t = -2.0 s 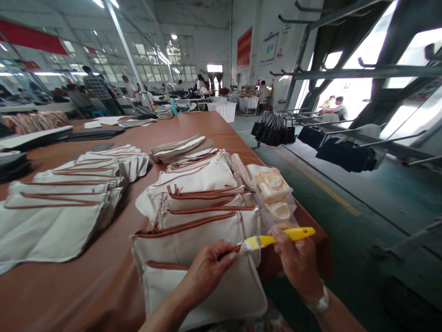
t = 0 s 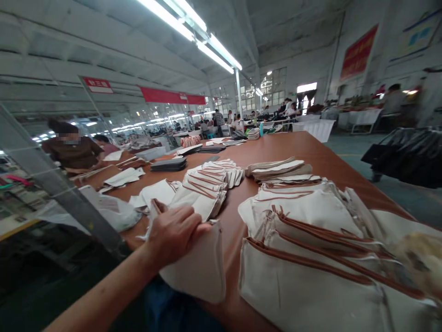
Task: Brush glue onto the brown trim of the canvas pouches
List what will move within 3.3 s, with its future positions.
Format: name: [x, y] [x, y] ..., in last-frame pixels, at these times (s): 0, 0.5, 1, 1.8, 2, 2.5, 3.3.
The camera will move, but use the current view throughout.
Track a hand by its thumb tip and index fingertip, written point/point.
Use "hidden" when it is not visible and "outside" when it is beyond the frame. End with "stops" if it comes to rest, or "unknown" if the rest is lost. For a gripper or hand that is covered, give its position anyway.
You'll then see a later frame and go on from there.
canvas pouch with brown trim: [193, 261] [248, 222] stops
canvas pouch with brown trim: [311, 293] [311, 293] [302, 289] [312, 305] [313, 312] outside [322, 317]
left hand: [207, 225]/[198, 227] [261, 223]/[264, 218] [347, 273]/[345, 270] [359, 293]/[352, 292] [358, 296]/[361, 301] [386, 310]/[375, 307] outside

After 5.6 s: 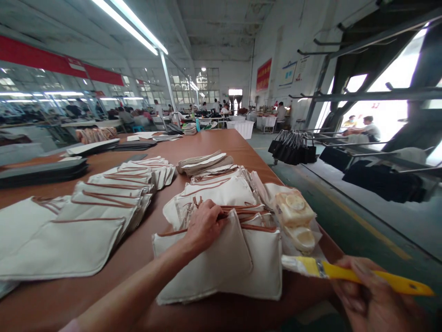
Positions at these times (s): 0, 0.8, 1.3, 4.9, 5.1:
yellow glue brush: [356, 276] [303, 255] [320, 257] hidden [356, 259]
canvas pouch with brown trim: [205, 261] [205, 276] [202, 283] hidden hidden
left hand: [226, 220]/[224, 218] [240, 264]/[243, 263] [248, 289]/[248, 298] [124, 186]/[124, 176] [209, 213]/[213, 207]
right hand: [352, 259]/[348, 274] [297, 242]/[290, 248] [310, 250]/[300, 256] unknown

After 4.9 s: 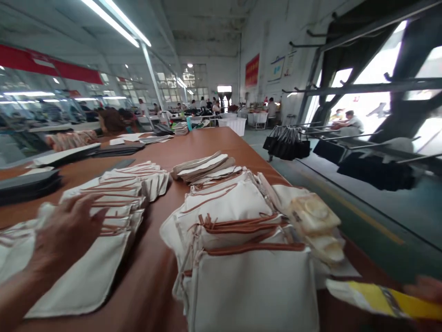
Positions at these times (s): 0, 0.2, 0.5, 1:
yellow glue brush: hidden outside outside [362, 247]
canvas pouch with brown trim: [254, 290] [254, 290] [248, 283] [248, 290]
left hand: [104, 210]/[103, 196] [227, 241]/[230, 231] [297, 247]/[295, 247] [290, 259]/[291, 248]

